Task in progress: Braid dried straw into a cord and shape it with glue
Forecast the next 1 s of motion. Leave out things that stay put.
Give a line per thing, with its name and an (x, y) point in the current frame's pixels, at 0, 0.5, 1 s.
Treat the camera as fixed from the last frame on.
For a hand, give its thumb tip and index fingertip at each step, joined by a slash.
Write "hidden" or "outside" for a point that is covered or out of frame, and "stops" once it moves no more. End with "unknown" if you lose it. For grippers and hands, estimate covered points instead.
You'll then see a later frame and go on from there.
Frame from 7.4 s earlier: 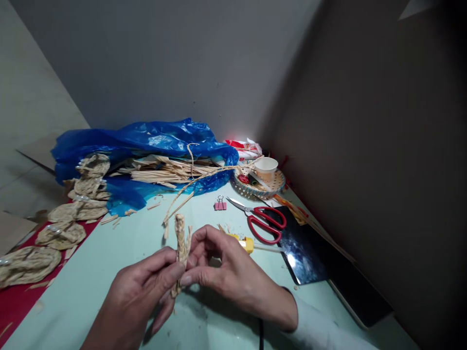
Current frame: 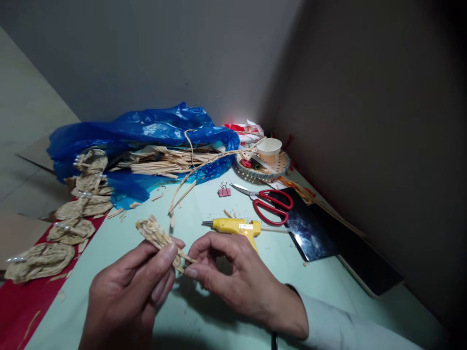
braided straw cord: (165, 245) (171, 250) (173, 251)
right hand: (177, 273)/(188, 273) (184, 281)/(186, 293) (177, 272)/(191, 289)

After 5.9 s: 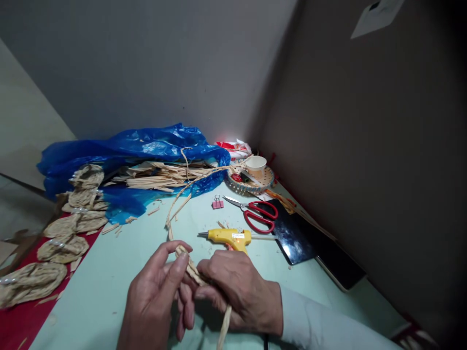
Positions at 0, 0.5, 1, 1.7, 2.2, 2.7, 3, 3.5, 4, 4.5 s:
braided straw cord: (194, 274) (205, 259) (206, 263) (208, 259) (210, 254) (207, 249) (205, 278) (185, 282) (182, 285) (163, 294)
left hand: (190, 249)/(188, 250) (189, 256)/(189, 246) (183, 262)/(193, 266) (199, 252)/(202, 259) (197, 249)/(191, 259) unknown
right hand: (198, 298)/(202, 293) (214, 260)/(217, 275) (212, 259)/(217, 275) (213, 251)/(231, 269) (220, 233)/(216, 265) (222, 225)/(221, 240) (213, 240)/(215, 250) (229, 256)/(218, 258) (202, 288)/(197, 306) (176, 309)/(166, 313)

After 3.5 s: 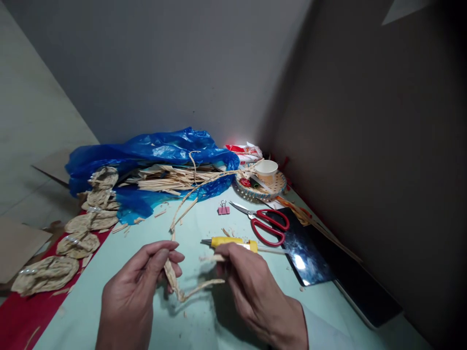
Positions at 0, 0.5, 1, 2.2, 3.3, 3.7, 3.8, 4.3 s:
braided straw cord: (181, 295) (178, 297) (155, 308) (192, 268) (198, 280) (201, 277) (204, 275) (191, 268)
left hand: (168, 245)/(172, 245) (181, 251)/(181, 255) (157, 254)/(160, 255) (190, 258)/(191, 246) (203, 273)/(204, 265) (204, 270)/(209, 268) (204, 268)/(208, 275) (189, 259)/(187, 289)
right hand: (230, 270)/(217, 272) (198, 304)/(192, 322) (167, 326)/(159, 327) (189, 276)/(191, 285) (210, 245)/(216, 254) (212, 240)/(218, 252) (213, 237)/(218, 246) (198, 272)/(190, 269)

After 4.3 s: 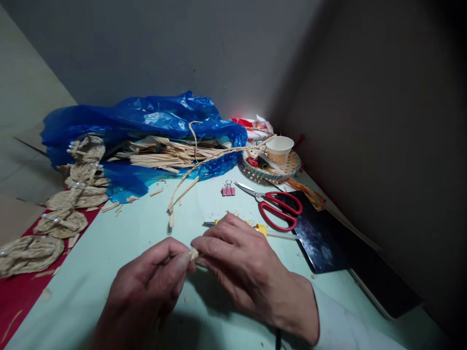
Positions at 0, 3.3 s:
braided straw cord: (192, 257) (130, 244)
left hand: (190, 246)/(187, 279) (143, 221)/(159, 231)

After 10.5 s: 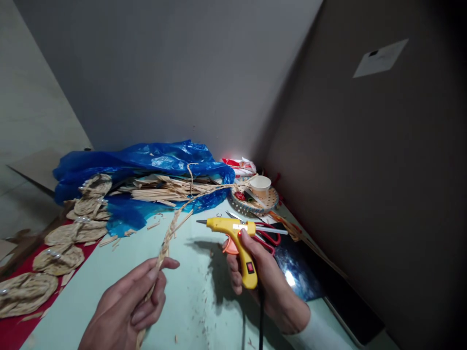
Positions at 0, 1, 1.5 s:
braided straw cord: (158, 266) (188, 293) (189, 293)
yellow hot glue gun: (239, 236) (233, 259) (233, 259)
left hand: (168, 258)/(174, 262) (200, 287)/(203, 302) (205, 288)/(202, 297)
right hand: (241, 226)/(228, 256) (224, 258)/(218, 261) (219, 279)/(208, 276)

